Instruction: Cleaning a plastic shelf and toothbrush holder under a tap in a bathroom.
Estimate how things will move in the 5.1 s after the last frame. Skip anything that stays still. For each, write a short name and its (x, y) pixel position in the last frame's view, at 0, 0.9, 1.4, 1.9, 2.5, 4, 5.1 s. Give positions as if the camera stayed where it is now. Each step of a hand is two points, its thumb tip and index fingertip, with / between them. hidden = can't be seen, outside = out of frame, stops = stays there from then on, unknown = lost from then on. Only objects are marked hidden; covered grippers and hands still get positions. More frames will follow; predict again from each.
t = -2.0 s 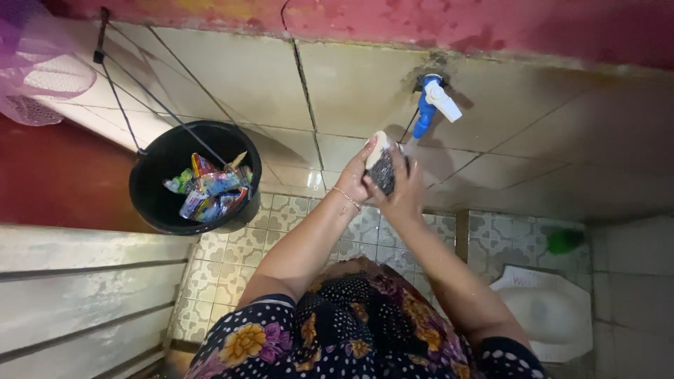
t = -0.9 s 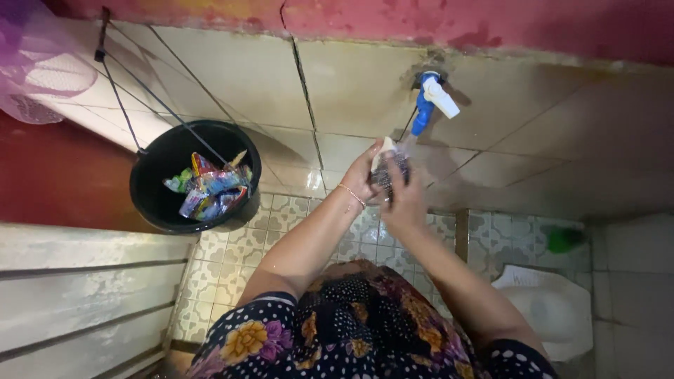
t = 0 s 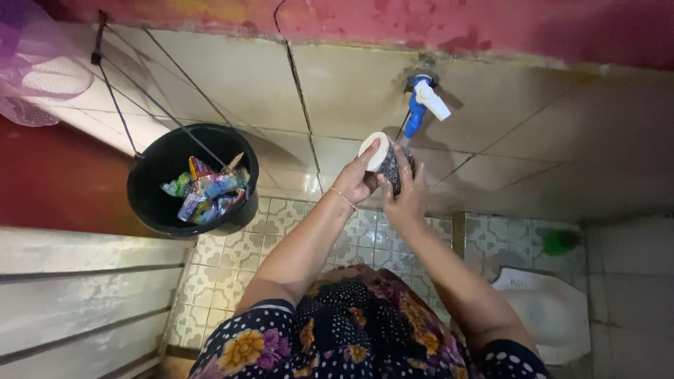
small white plastic jar: (376, 153) (382, 164) (393, 166) (387, 164) (336, 153) outside outside
steel wool scourer: (395, 168) (403, 164) (434, 144) (475, 113) (390, 169) (90, 149) (49, 94)
white tap handle: (432, 101) (432, 101) (432, 101) (442, 100) (444, 94) hidden hidden
left hand: (375, 141)/(386, 143) (374, 143)/(388, 150) (383, 148)/(397, 151) (380, 151)/(392, 153) (325, 152)/(334, 147) outside outside
right hand: (383, 172)/(402, 141) (391, 162)/(409, 137) (429, 149)/(445, 123) (442, 110)/(467, 96) (383, 152)/(388, 145) (56, 130)/(63, 121) (11, 70)/(18, 63)

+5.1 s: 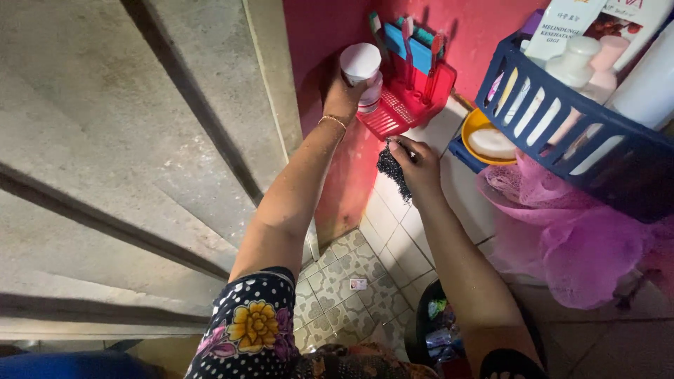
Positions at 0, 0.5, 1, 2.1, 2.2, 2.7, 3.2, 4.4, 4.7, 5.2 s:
steel wool scourer: (394, 168) (393, 174) (392, 209) (437, 283) (442, 283) (444, 283) (439, 280) outside outside outside
small white soap piece: hidden hidden hidden hidden hidden hidden hidden (495, 331) (543, 351) (580, 363)
pile of colourful plastic wrappers: (442, 332) (442, 332) (442, 332) (407, 252) (408, 251) (397, 242) (386, 238) (456, 283) stops
left hand: (371, 82)/(351, 58) (367, 94)/(338, 63) (369, 176)/(363, 151) (390, 255)/(391, 249) (389, 252)/(390, 250) (386, 280)/(390, 260) (400, 277)/(401, 274) (510, 335)/(509, 340) (558, 351)/(560, 353) (587, 358)/(596, 361)
right hand: (392, 146)/(393, 139) (392, 151)/(392, 145) (393, 189)/(395, 180) (432, 267)/(433, 254) (434, 273)/(434, 258) (437, 271)/(441, 256) (435, 270)/(439, 257) outside outside outside

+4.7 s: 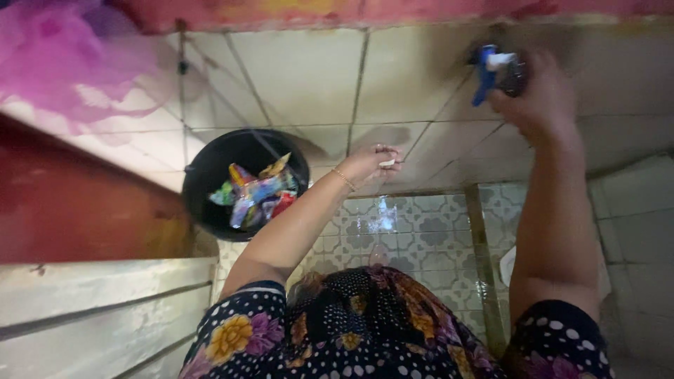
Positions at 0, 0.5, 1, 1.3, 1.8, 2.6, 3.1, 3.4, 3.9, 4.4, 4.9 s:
steel wool scourer: (511, 77) (477, 89) (462, 95) (460, 96) (431, 111) (384, 134) (273, 168) (234, 178) (241, 167) (250, 165) (261, 172)
white tap handle: (500, 60) (476, 63) (471, 56) (469, 60) (462, 70) (470, 69) hidden hidden hidden hidden hidden
small white soap piece: (388, 163) (428, 143) (425, 145) (425, 147) (424, 147) (341, 153) (233, 193) (159, 182) (83, 91) (78, 85) (72, 79)
left hand: (394, 154)/(399, 153) (427, 137)/(434, 133) (426, 138)/(430, 137) (434, 138)/(433, 142) (427, 137)/(428, 145) (340, 147)/(352, 142) (241, 188)/(246, 172) (171, 177)/(172, 159) (97, 87)/(88, 75) (121, 81)/(121, 75) (162, 140)/(158, 123)
right hand: (495, 96)/(528, 51) (461, 106)/(496, 79) (452, 112)/(489, 49) (449, 113)/(487, 50) (467, 109)/(479, 55) (381, 146)/(378, 94) (276, 183)/(250, 139) (240, 191)/(207, 153) (245, 183)/(216, 145) (254, 181)/(229, 142) (262, 186)/(243, 148)

